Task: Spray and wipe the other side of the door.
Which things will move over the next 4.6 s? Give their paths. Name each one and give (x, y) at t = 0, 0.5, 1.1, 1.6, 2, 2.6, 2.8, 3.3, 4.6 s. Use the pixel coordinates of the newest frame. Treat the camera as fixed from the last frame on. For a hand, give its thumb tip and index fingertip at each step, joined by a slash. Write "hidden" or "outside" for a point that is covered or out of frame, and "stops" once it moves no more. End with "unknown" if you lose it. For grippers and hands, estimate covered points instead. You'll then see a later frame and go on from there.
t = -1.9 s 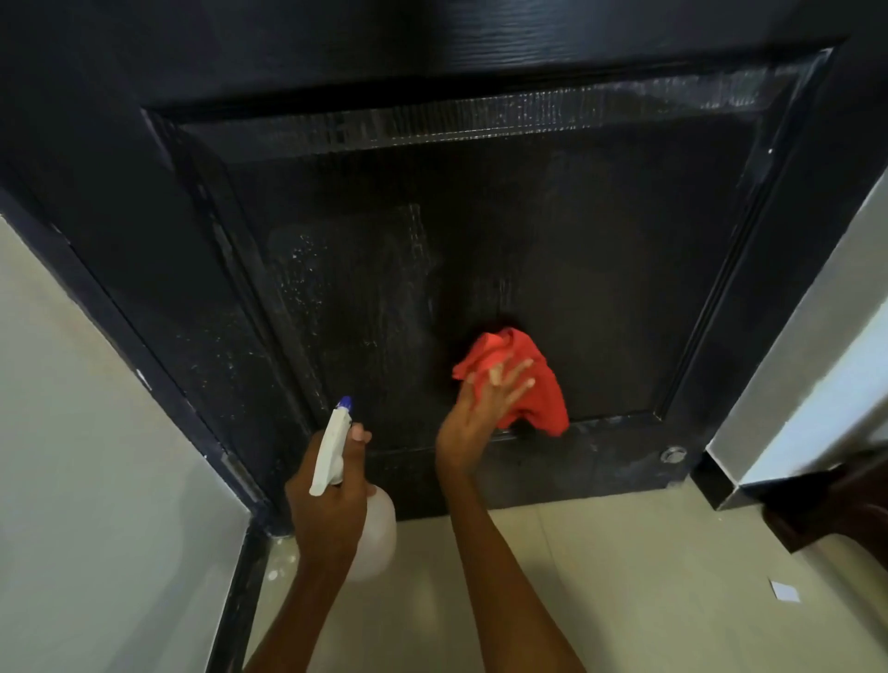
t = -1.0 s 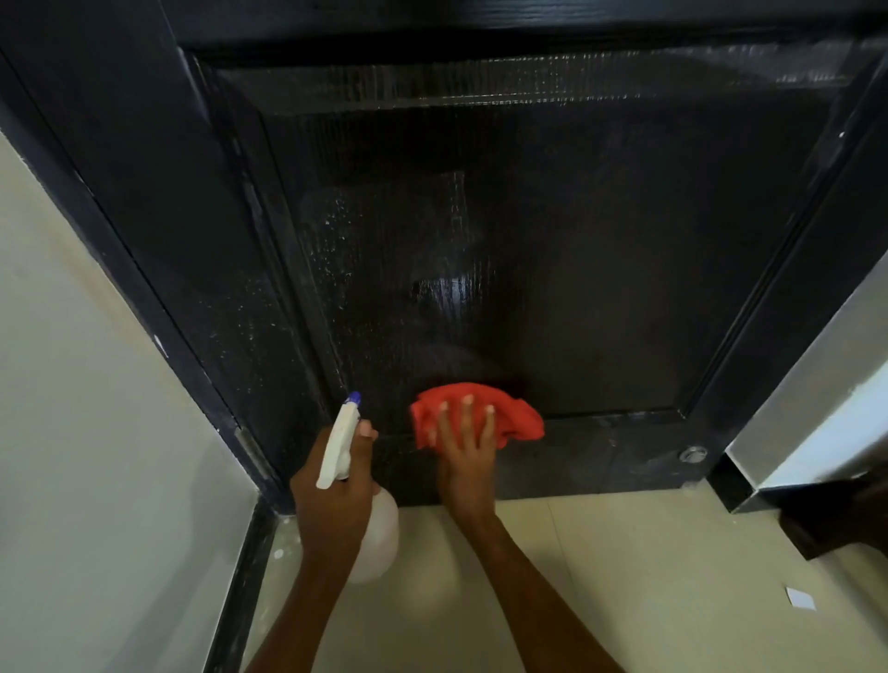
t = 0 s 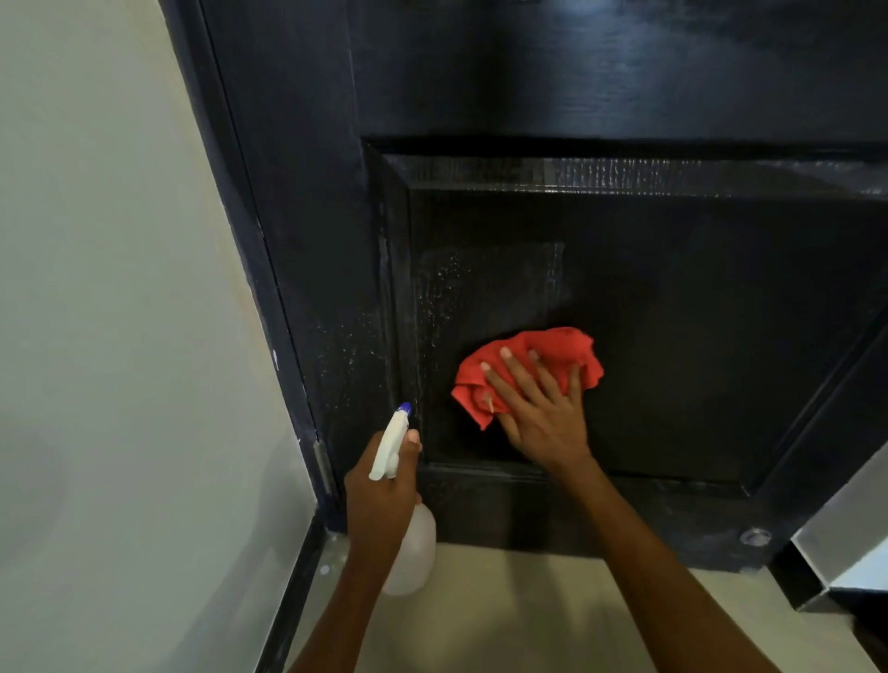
white spray bottle with blue nozzle: (401, 506) (418, 480) (375, 519) (378, 485) (354, 494) (333, 469) (314, 481) (295, 500) (256, 525)
red cleaning cloth: (527, 370) (541, 351) (446, 447) (560, 241) (462, 401) (457, 231) (432, 380) (381, 226) (320, 406)
left hand: (408, 442)/(404, 431) (432, 411)/(427, 411) (389, 445)/(382, 441) (385, 415)/(378, 410) (369, 426)/(361, 420) (341, 397)/(334, 392) (323, 408)/(314, 403) (297, 435)/(289, 435) (252, 445)/(245, 446)
right hand: (500, 399)/(495, 358) (539, 395)/(505, 362) (465, 479)/(416, 459) (518, 290)/(513, 234) (490, 440)/(441, 419) (429, 287)/(412, 235) (458, 417)/(409, 392) (364, 291)/(322, 245) (348, 448)/(302, 430)

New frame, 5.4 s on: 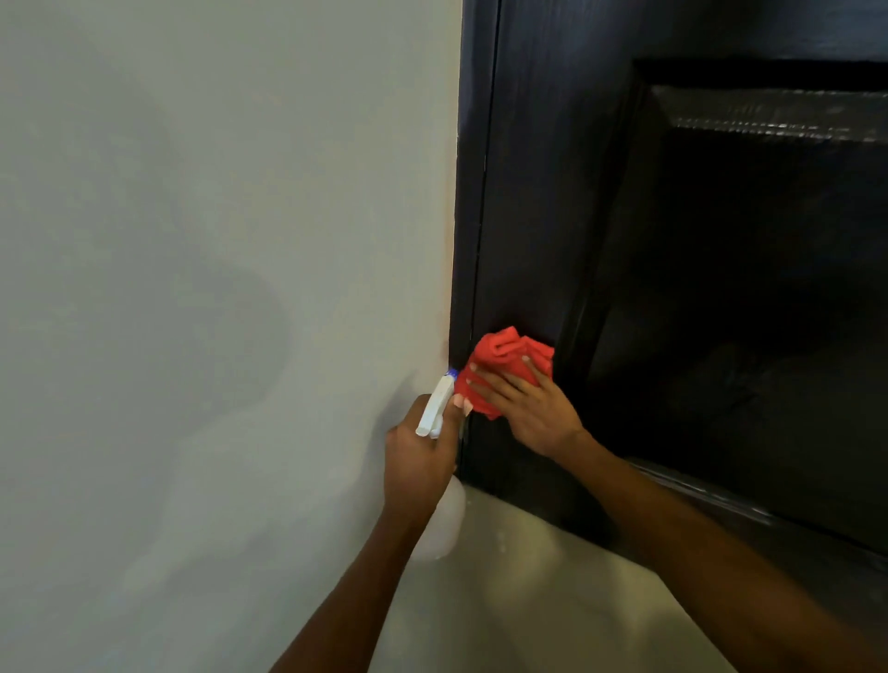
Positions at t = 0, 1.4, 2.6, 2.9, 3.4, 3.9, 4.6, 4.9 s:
white spray bottle with blue nozzle: (437, 475) (430, 519) (484, 560) (517, 548) (510, 557) (514, 555) (517, 548) (526, 549)
red cleaning cloth: (505, 370) (461, 463) (513, 432) (655, 490) (606, 474) (572, 459) (585, 465) (590, 467)
left hand: (453, 400)/(446, 401) (444, 457)/(433, 449) (506, 487)/(502, 480) (537, 482)/(523, 471) (528, 480)/(517, 494) (540, 482)/(526, 487) (546, 470)/(543, 467) (559, 476)/(553, 506)
right hand: (517, 401)/(477, 368) (490, 498)/(455, 478) (529, 464)/(497, 435) (655, 542)/(621, 491) (614, 530)/(576, 475) (596, 516)/(559, 469) (555, 509)/(542, 449) (573, 508)/(566, 456)

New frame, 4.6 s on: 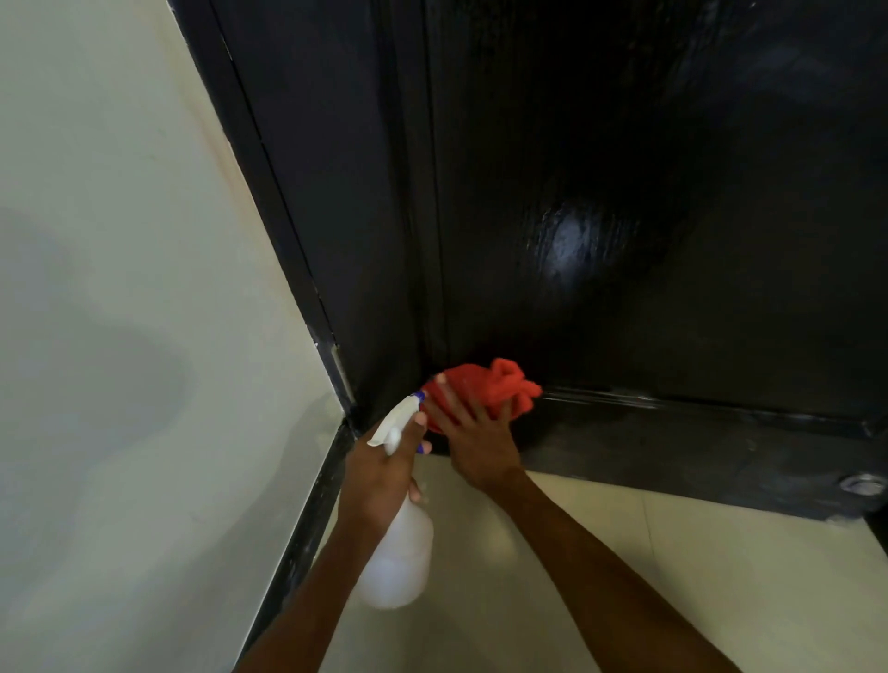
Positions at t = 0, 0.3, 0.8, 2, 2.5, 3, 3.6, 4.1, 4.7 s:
white spray bottle with blue nozzle: (395, 505) (409, 502) (509, 510) (613, 510) (559, 517) (401, 528) (428, 521) (446, 514) (452, 502)
red cleaning cloth: (480, 394) (483, 395) (737, 437) (753, 449) (815, 469) (509, 447) (489, 458) (516, 462) (507, 463)
left hand: (414, 414)/(415, 411) (430, 417)/(438, 448) (536, 431)/(529, 431) (650, 429)/(637, 442) (581, 450)/(580, 466) (426, 450)/(435, 466) (455, 445)/(453, 479) (471, 440)/(470, 474) (485, 431)/(490, 455)
right hand: (459, 446)/(432, 390) (475, 440)/(456, 391) (667, 447)/(703, 409) (694, 438)/(732, 410) (795, 438)/(819, 471) (512, 421)/(512, 444) (543, 447)/(508, 432) (495, 450)/(506, 448) (520, 466)/(519, 462)

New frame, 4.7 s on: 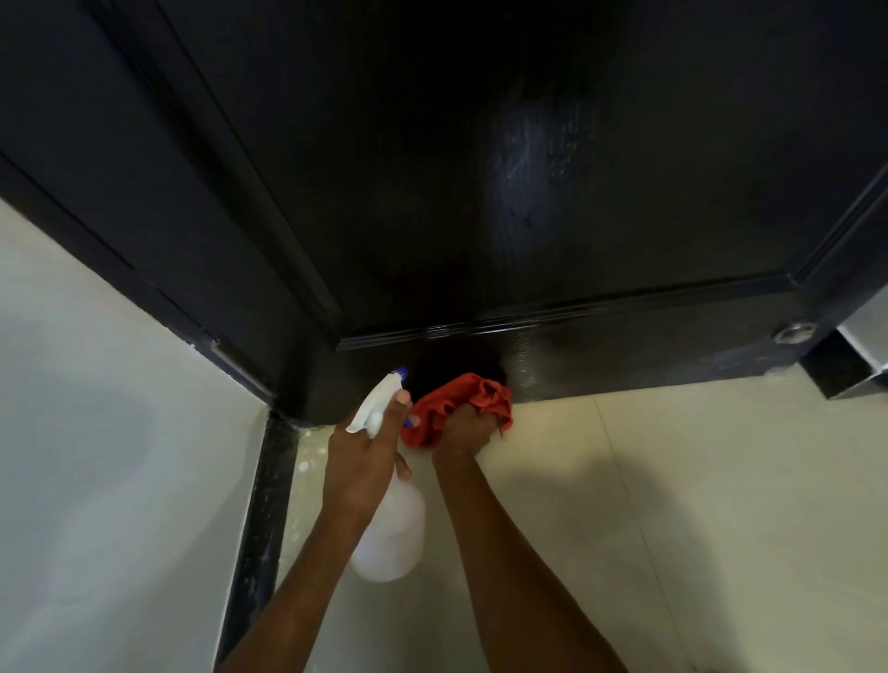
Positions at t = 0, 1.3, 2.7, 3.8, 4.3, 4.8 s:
white spray bottle with blue nozzle: (384, 480) (478, 470) (587, 446) (647, 454) (617, 463) (595, 470)
red cleaning cloth: (459, 407) (671, 388) (669, 381) (767, 297) (720, 332) (686, 357)
left hand: (404, 393)/(418, 416) (504, 390)/(507, 409) (629, 378)/(620, 406) (715, 393)/(657, 425) unknown
right hand: (473, 406)/(472, 402) (658, 399)/(654, 405) (647, 389)/(645, 388) (816, 296)/(794, 286) unknown

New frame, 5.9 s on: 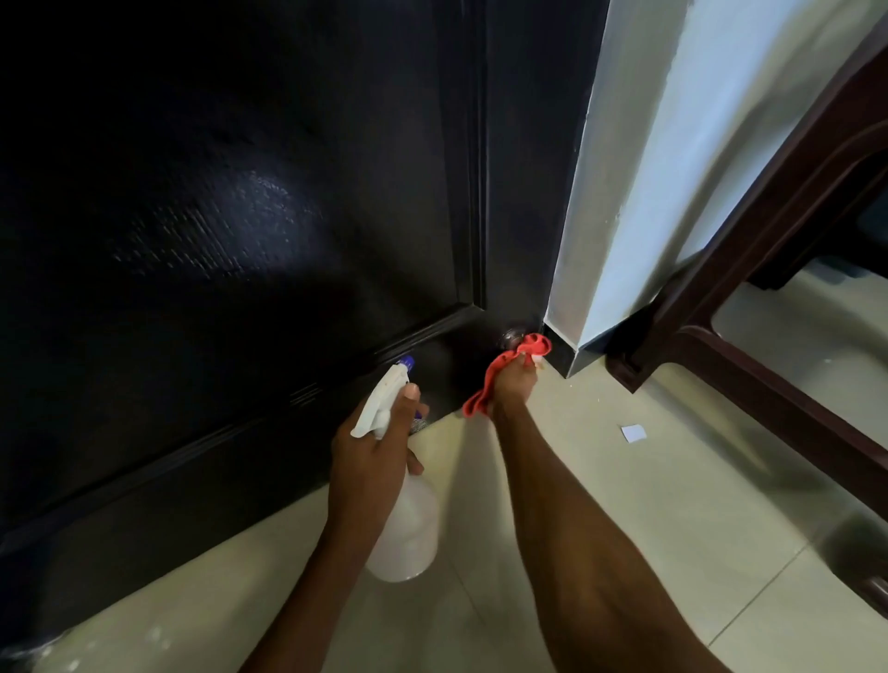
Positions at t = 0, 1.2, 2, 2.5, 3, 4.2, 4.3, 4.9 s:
white spray bottle with blue nozzle: (397, 476) (236, 513) outside (75, 67) (270, 28) outside outside outside
red cleaning cloth: (509, 368) (476, 289) outside (526, 72) outside outside outside outside
left hand: (409, 393)/(416, 402) (249, 386)/(275, 389) outside outside outside outside outside outside
right hand: (523, 355)/(504, 356) (490, 261)/(462, 262) outside (505, 44)/outside outside outside outside outside

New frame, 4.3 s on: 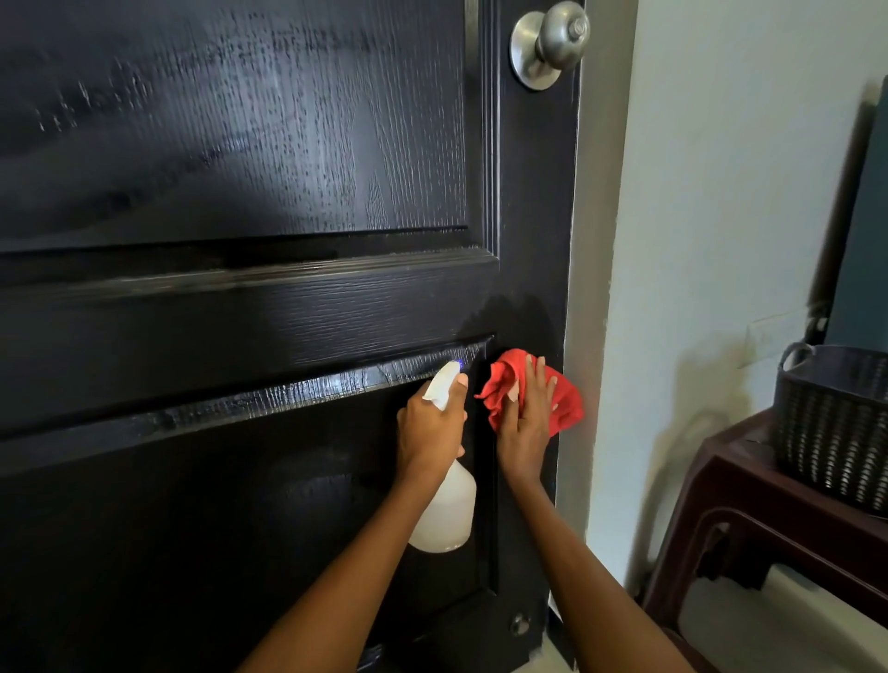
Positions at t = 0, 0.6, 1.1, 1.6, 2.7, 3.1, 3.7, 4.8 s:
white spray bottle with blue nozzle: (441, 463) (418, 459) (411, 464) (420, 436) (389, 580) (392, 627) outside (430, 669)
red cleaning cloth: (529, 391) (521, 379) (522, 429) (543, 370) (499, 550) (524, 553) (490, 618) outside
left hand: (459, 374)/(455, 385) (428, 373)/(425, 377) (431, 374)/(430, 379) (441, 345)/(439, 347) (413, 483)/(408, 489) (413, 532)/(409, 539) (416, 580)/(415, 588) (446, 591)/(445, 599)
right hand: (516, 391)/(533, 361) (497, 370)/(509, 329) (502, 419)/(525, 387) (530, 357)/(553, 336) (495, 533)/(505, 525) (533, 542)/(542, 534) (487, 601)/(516, 590) (516, 670)/outside

